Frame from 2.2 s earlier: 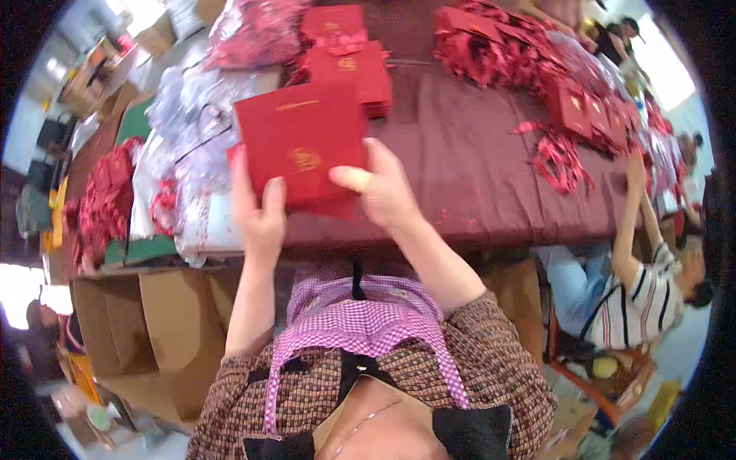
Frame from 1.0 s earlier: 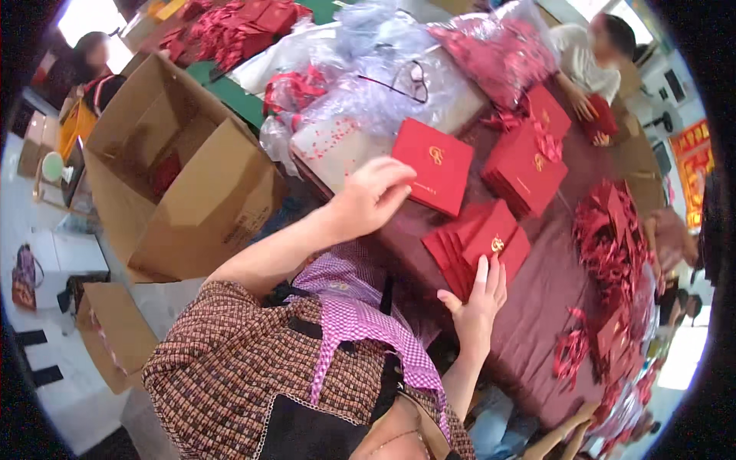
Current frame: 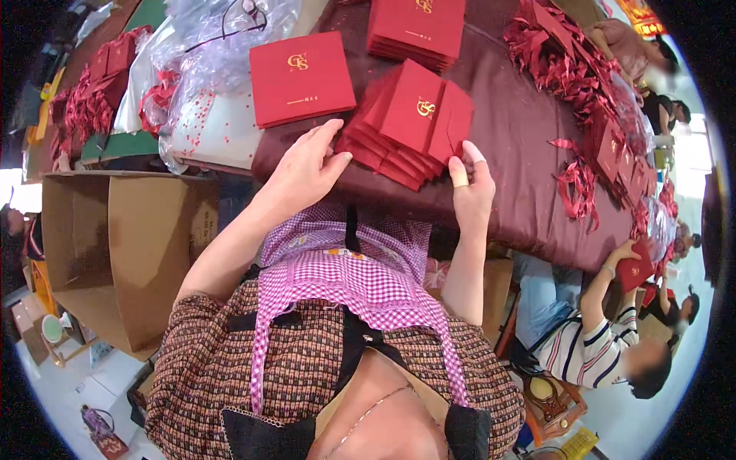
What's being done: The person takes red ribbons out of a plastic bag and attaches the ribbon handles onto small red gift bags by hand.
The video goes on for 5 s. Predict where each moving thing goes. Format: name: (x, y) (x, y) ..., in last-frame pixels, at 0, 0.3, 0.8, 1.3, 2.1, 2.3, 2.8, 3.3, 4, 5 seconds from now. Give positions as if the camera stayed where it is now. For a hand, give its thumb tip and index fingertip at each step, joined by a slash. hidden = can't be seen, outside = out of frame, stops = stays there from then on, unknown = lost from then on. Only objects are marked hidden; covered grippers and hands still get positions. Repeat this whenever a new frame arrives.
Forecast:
clear plastic bag of red ribbons: (163, 101) (163, 101) (163, 101) (176, 83) (168, 73) (162, 77) (147, 77) (151, 75) (144, 75) (163, 78)
bunch of red ribbons: (159, 101) (159, 101) (159, 101) (169, 96) (172, 83) (164, 86) (155, 84) (161, 84) (162, 86) (182, 103)
left hand: (342, 155)/(339, 122) (358, 158)/(350, 128) (148, 59)/(139, 65) (182, 75)/(146, 91) (129, 56)/(130, 63) (124, 55)/(124, 60) (119, 70)/(121, 67) (108, 90)/(110, 85) (133, 72)/(146, 64) (212, 90)/(218, 80)
right hand: (453, 159)/(466, 143) (459, 164)/(464, 148) (474, 170)/(479, 158) (474, 170)/(478, 162) (473, 171)/(475, 163) (506, 161)/(512, 148) (169, 30)/(162, 17) (172, 24)/(176, 26) (169, 20)/(174, 22) (187, 20)/(188, 22)

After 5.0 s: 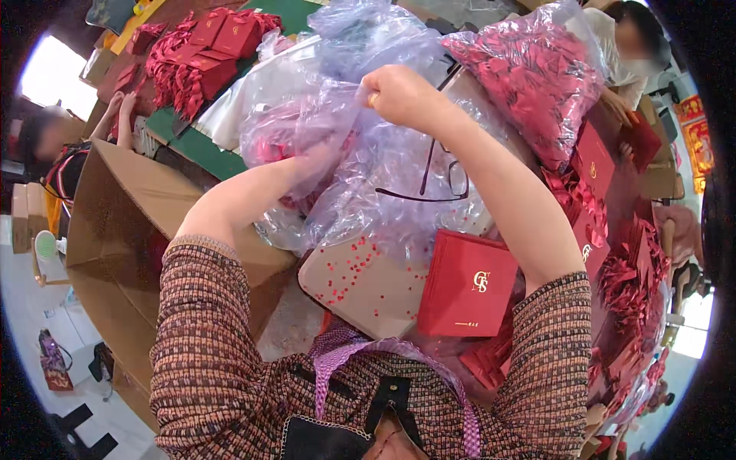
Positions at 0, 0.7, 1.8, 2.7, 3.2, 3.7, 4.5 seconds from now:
clear plastic bag of red ribbons: (299, 140) (300, 133) (450, 353) stops
bunch of red ribbons: (293, 152) (297, 71) outside (601, 333) (571, 361) (578, 357) (578, 357)
left hand: (336, 163)/(345, 153) (297, 29)/(313, 18) unknown
right hand: (371, 97)/(367, 98) (376, 56)/(374, 57) (577, 261)/(580, 229) (558, 372)/(561, 367) (560, 389)/(563, 386) (560, 389)/(560, 387) (552, 387)/(554, 388)

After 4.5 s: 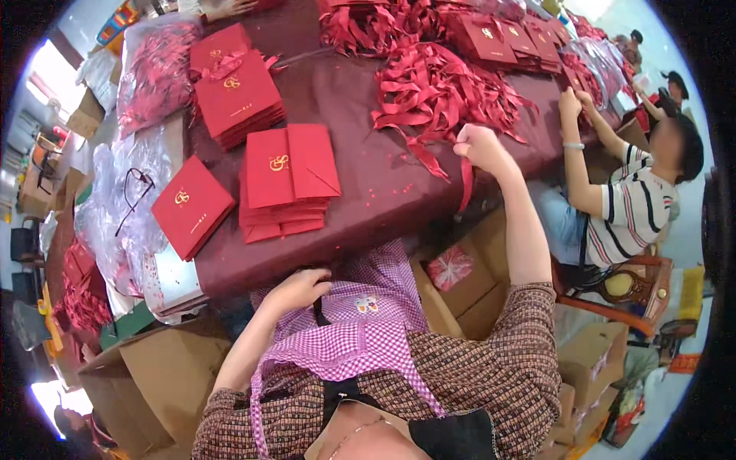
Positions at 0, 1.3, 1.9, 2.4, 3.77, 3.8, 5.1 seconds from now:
small red gift bag with gold logo: (292, 164) (292, 164) (292, 164) (292, 164) (295, 168) (295, 169) (319, 174)
left hand: (329, 286)/(329, 272) (308, 306)/(305, 301) (290, 308)/(290, 303) (292, 290)/(289, 289) (269, 162)/(246, 159) (271, 161)/(247, 160) (287, 153)/(282, 150)
right hand: (458, 142)/(465, 140) (352, 293)/(342, 291) (363, 270)/(354, 273) (369, 271)/(362, 271) (444, 177)/(427, 167) (443, 178)/(427, 168) (363, 130)/(365, 129)

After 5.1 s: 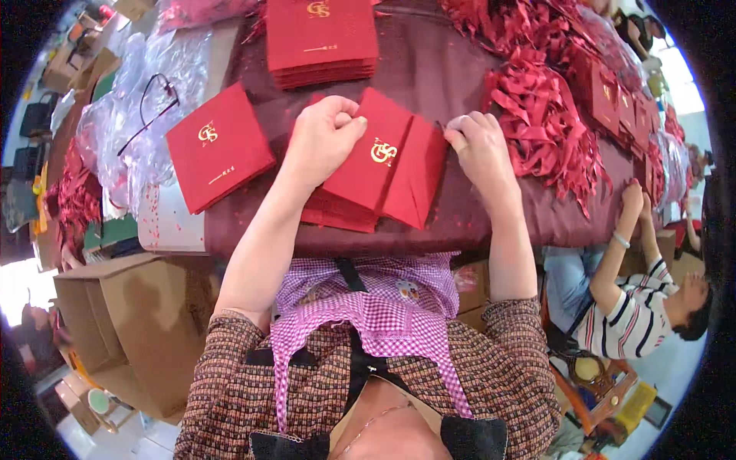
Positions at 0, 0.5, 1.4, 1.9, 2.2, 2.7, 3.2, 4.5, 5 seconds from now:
small red gift bag with gold logo: (385, 159) (379, 155) (383, 158) (383, 158) (385, 160) (388, 164) (391, 165) (392, 162) (405, 158)
red ribbon handle: (444, 133) (423, 162) (397, 107) (385, 113) (381, 119) (382, 128) (382, 128) (382, 123) (391, 121)
left hand: (360, 122)/(353, 113) (359, 114)/(357, 101) (361, 125)/(358, 110) (362, 127)/(362, 110) (368, 132)/(367, 113) (376, 142)/(376, 120) (375, 142)/(377, 120) (378, 133)/(382, 115) (375, 125)/(377, 113)
right hand: (453, 131)/(455, 130) (396, 109)/(393, 99) (403, 110)/(405, 100) (396, 119)/(399, 110) (395, 127)/(400, 119) (396, 135)/(401, 127) (395, 141)/(399, 132) (395, 135)/(398, 125) (404, 119)/(398, 96)

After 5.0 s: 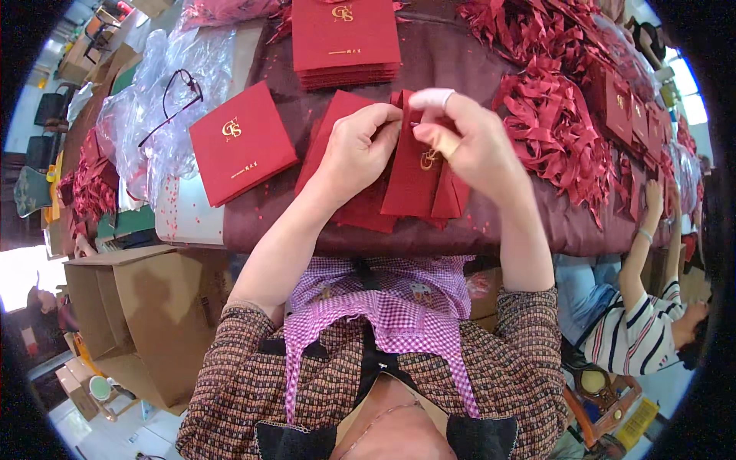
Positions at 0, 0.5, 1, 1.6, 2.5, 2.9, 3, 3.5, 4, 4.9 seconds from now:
small red gift bag with gold logo: (424, 161) (426, 180) (437, 174) (413, 157) (419, 141) (429, 149) (429, 149) (427, 151) (432, 151) (437, 171)
red ribbon handle: (412, 124) (397, 112) (406, 99) (441, 120) (438, 112) (428, 118) (429, 119) (427, 119) (428, 118) (404, 112)
left hand: (397, 128)/(399, 116) (363, 99)/(371, 104) (406, 142)/(393, 134) (371, 126)/(357, 130) (376, 125)/(372, 123) (384, 161)/(393, 133) (382, 168)/(394, 136) (380, 168)/(390, 138) (385, 169)/(394, 149) (399, 170)/(401, 162)
right hand: (425, 123)/(420, 101) (437, 117)/(438, 115) (451, 105)/(450, 101) (500, 144)/(497, 131) (444, 187)/(449, 175) (412, 172)/(412, 164) (412, 172)/(413, 167) (410, 170)/(415, 168) (409, 167)/(418, 167) (437, 164)/(436, 145)

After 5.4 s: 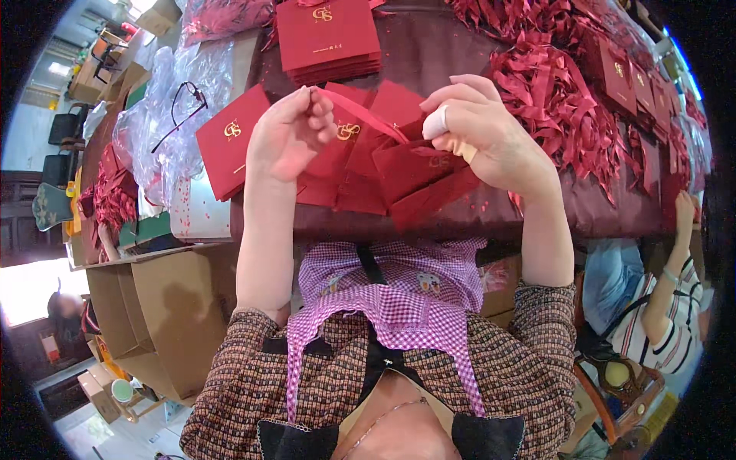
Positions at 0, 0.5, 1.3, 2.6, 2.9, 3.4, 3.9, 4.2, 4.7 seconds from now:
small red gift bag with gold logo: (425, 178) (423, 178) (383, 126) (405, 147) (406, 151) (403, 159) (408, 161) (409, 160) (416, 161)
red ribbon handle: (362, 114) (383, 117) hidden (317, 102) (338, 95) (348, 102) stops
red ribbon handle: hidden hidden (533, 175) (491, 143) (448, 155) (399, 122) (399, 123) (389, 124) (393, 125)
left hand: (305, 88)/(316, 97) (404, 151)/(420, 121) (337, 106)/(331, 94) (366, 117)/(367, 106) (371, 122)/(369, 113) (379, 130)/(382, 116) (379, 135)/(381, 119) (374, 134)/(377, 114) (379, 137)/(388, 113)
right hand: (438, 139)/(438, 138) (439, 129)/(431, 118) (595, 442)/(585, 434) (509, 183)/(510, 173) (446, 144)/(444, 126) (411, 130)/(417, 126) (409, 131)/(421, 131) (402, 133)/(410, 126) (403, 129)/(415, 128)

